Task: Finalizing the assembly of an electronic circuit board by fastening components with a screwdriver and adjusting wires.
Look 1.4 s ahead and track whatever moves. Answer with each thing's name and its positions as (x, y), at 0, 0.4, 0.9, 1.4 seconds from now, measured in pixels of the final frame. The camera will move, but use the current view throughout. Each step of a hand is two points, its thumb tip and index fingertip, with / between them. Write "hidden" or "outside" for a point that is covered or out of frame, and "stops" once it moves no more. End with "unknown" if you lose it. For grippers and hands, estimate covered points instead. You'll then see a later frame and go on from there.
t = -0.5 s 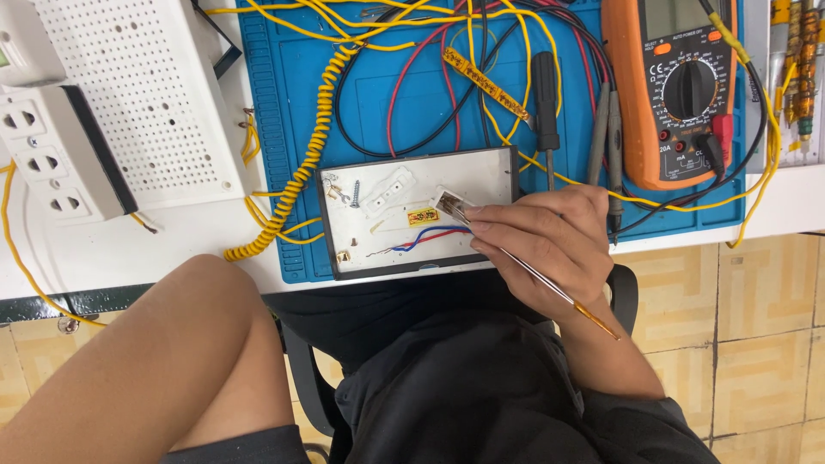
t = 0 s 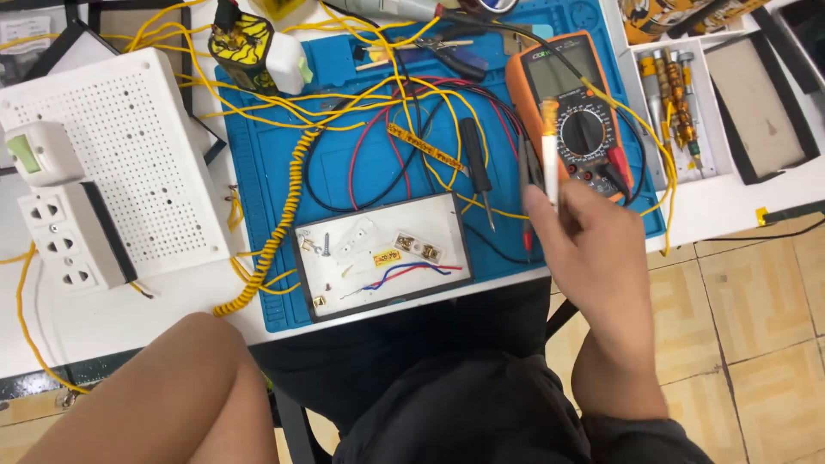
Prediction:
thin silver screwdriver with orange end: (550, 161) (514, 185) (513, 182) (513, 178)
black-handled screwdriver: (477, 168) (477, 168) (492, 137) (539, 130)
right hand: (541, 191)/(553, 226) (496, 180)/(525, 169) (487, 159)/(500, 135) (520, 151)/(577, 57)

